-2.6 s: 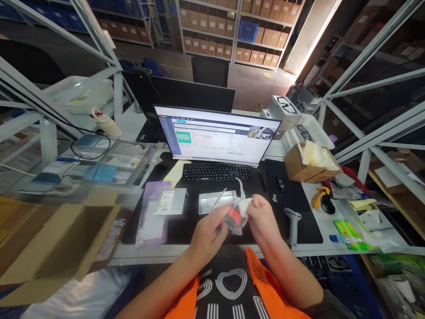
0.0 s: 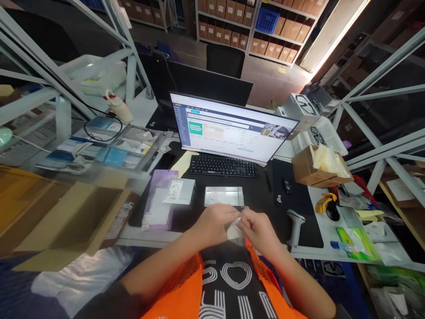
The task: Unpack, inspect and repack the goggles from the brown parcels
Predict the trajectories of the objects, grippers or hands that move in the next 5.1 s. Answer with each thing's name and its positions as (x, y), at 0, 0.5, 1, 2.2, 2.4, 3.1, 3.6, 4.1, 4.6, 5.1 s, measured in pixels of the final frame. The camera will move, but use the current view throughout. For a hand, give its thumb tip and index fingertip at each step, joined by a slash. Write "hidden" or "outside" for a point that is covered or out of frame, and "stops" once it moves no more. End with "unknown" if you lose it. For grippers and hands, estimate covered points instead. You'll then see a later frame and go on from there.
red mirrored goggles: (234, 222) (237, 225) (238, 223) (239, 221) (235, 222) (239, 222) (239, 227) (241, 210) (244, 211) (238, 205)
white cleaning wipe: (235, 231) (240, 228) (249, 236) (238, 232) (241, 232) (251, 238) (246, 233) (251, 217) (243, 222) (232, 221)
left hand: (239, 227)/(242, 226) (233, 219)/(241, 219) (233, 221)/(241, 221) (229, 218)/(237, 224) (228, 217)/(238, 218) (228, 216)/(235, 217) (231, 218)/(240, 218) (227, 224)/(239, 210) (236, 223)/(239, 217) (231, 218)/(233, 217)
right hand: (242, 225)/(252, 229) (243, 223)/(257, 225) (251, 233)/(266, 231) (243, 222)/(255, 225) (247, 229)/(261, 230) (253, 240)/(269, 236) (249, 235)/(266, 237) (255, 217)/(268, 225) (247, 224)/(263, 238) (234, 219)/(250, 231)

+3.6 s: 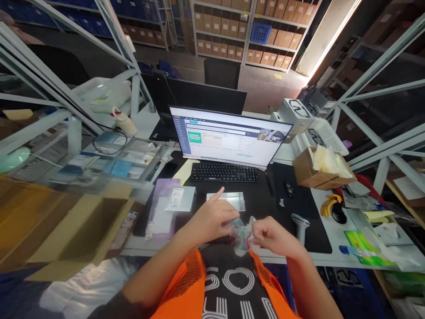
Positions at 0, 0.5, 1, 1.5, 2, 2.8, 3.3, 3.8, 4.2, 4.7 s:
red mirrored goggles: (238, 231) (240, 215) (242, 216) (236, 210) (235, 209) (238, 215) (234, 214) (232, 216) (243, 232) (239, 226)
white cleaning wipe: (245, 237) (249, 221) (242, 227) (231, 226) (234, 227) (249, 215) (242, 219) (269, 210) (259, 214) (274, 204)
left hand: (230, 223)/(239, 223) (226, 229)/(237, 214) (235, 228)/(238, 221) (229, 222)/(231, 222) (226, 227)/(232, 222) (229, 228)/(235, 227) (227, 224)/(230, 223) (222, 219)/(225, 220) (225, 227)/(233, 233) (222, 226)/(231, 230)
right hand: (249, 239)/(265, 240) (254, 221)/(267, 229) (245, 228)/(262, 242) (232, 224)/(249, 236) (235, 224)/(251, 239) (251, 206)/(264, 216) (245, 213)/(259, 219) (276, 213)/(290, 225) (263, 233)/(284, 236) (280, 209)/(273, 208)

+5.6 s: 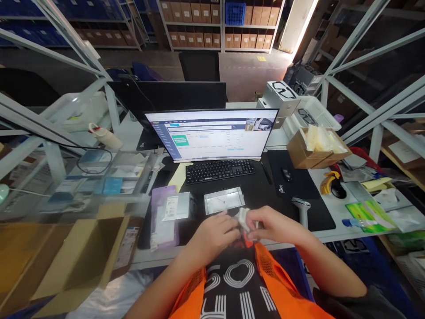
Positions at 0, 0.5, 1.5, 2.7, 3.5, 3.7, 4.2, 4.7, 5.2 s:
red mirrored goggles: (243, 237) (247, 241) (237, 243) (231, 210) (237, 211) (221, 217) (224, 211) (239, 211) (247, 220)
white cleaning wipe: (243, 220) (258, 231) (239, 234) (237, 212) (246, 202) (264, 203) (291, 189) stops
left hand: (236, 234)/(238, 237) (233, 239)/(240, 244) (231, 247)/(234, 249) (225, 223)/(229, 217) (229, 219)/(234, 216) (219, 214)/(220, 211) (219, 197)/(213, 196) (225, 222)/(220, 208) (231, 221)/(232, 221)
right hand: (248, 238)/(255, 234) (262, 247)/(277, 232) (240, 254)/(254, 241) (234, 206)/(249, 211) (248, 191)/(252, 200) (260, 196)/(271, 201) (238, 217)/(229, 209) (262, 199)/(254, 196) (253, 225)/(254, 225)

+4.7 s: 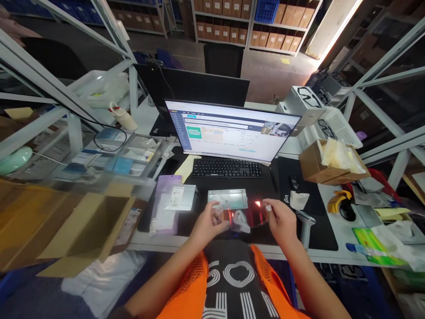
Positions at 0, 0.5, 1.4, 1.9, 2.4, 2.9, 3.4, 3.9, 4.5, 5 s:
red mirrored goggles: (243, 214) (250, 225) (245, 225) (287, 216) (266, 227) (267, 218) (268, 218) (254, 240) (246, 230) (239, 223)
grey drawstring pouch: (238, 223) (238, 223) (236, 227) (236, 228) (236, 219) (239, 230) (235, 217) (234, 219) (232, 220) (233, 214)
left hand: (227, 222)/(224, 207) (234, 222)/(235, 223) (232, 228)/(230, 236) (238, 234)/(229, 238) (235, 216)/(230, 222) (226, 224)/(226, 228) (233, 217)/(236, 217) (232, 225)/(235, 227) (235, 218)/(234, 224) (229, 220)/(228, 226)
right hand: (270, 206)/(261, 202) (255, 231)/(255, 230) (257, 238)/(257, 227) (298, 232)/(294, 228) (285, 241)/(278, 237) (284, 232)/(278, 228) (283, 232)/(278, 228) (273, 256)/(268, 250) (257, 238)/(253, 232) (252, 231)/(243, 225)

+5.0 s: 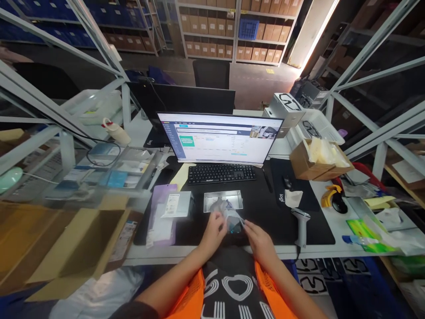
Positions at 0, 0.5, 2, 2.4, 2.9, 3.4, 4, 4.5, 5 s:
grey drawstring pouch: (226, 213) (220, 210) (236, 222) (239, 225) (237, 233) (233, 238) (224, 237) (227, 226) (224, 225)
left hand: (225, 223)/(226, 229) (224, 224)/(224, 229) (228, 243)/(225, 211) (224, 241)/(220, 224) (230, 252)/(226, 218) (231, 257)/(224, 229) (235, 263)/(228, 228) (222, 233)/(220, 235) (215, 230)/(219, 231)
right hand: (248, 232)/(240, 226) (239, 223)/(233, 220) (246, 232)/(242, 225) (251, 231)/(249, 226) (248, 237)/(245, 235) (238, 242)/(234, 239) (223, 241)/(229, 249) (231, 230)/(233, 236) (230, 229)/(228, 231)

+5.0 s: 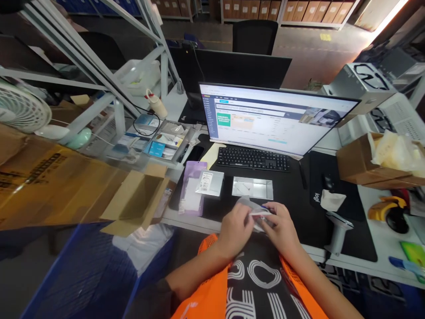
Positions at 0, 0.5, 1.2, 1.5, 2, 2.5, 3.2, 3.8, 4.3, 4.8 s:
red mirrored goggles: hidden (265, 221) (274, 222) hidden hidden hidden hidden hidden hidden hidden
grey drawstring pouch: (256, 213) (259, 210) (261, 210) (260, 213) (257, 217) (265, 218) (283, 234) (284, 238) (283, 207) (248, 213)
left hand: (247, 216)/(250, 217) (251, 214)/(252, 217) (255, 218)/(258, 219) (266, 229)/(271, 237) (259, 241)/(251, 230) (244, 229)/(235, 244) (309, 296)/(300, 289) (272, 241)/(270, 236) (243, 223)/(246, 216) (235, 227)/(242, 225)
right hand: (262, 218)/(258, 219) (275, 220)/(270, 217) (283, 223)/(277, 216) (274, 227)/(271, 237) (269, 222)/(266, 228) (300, 213)/(296, 214) (287, 209)/(283, 210) (283, 235)/(270, 225) (281, 214)/(282, 197) (262, 217)/(255, 211)

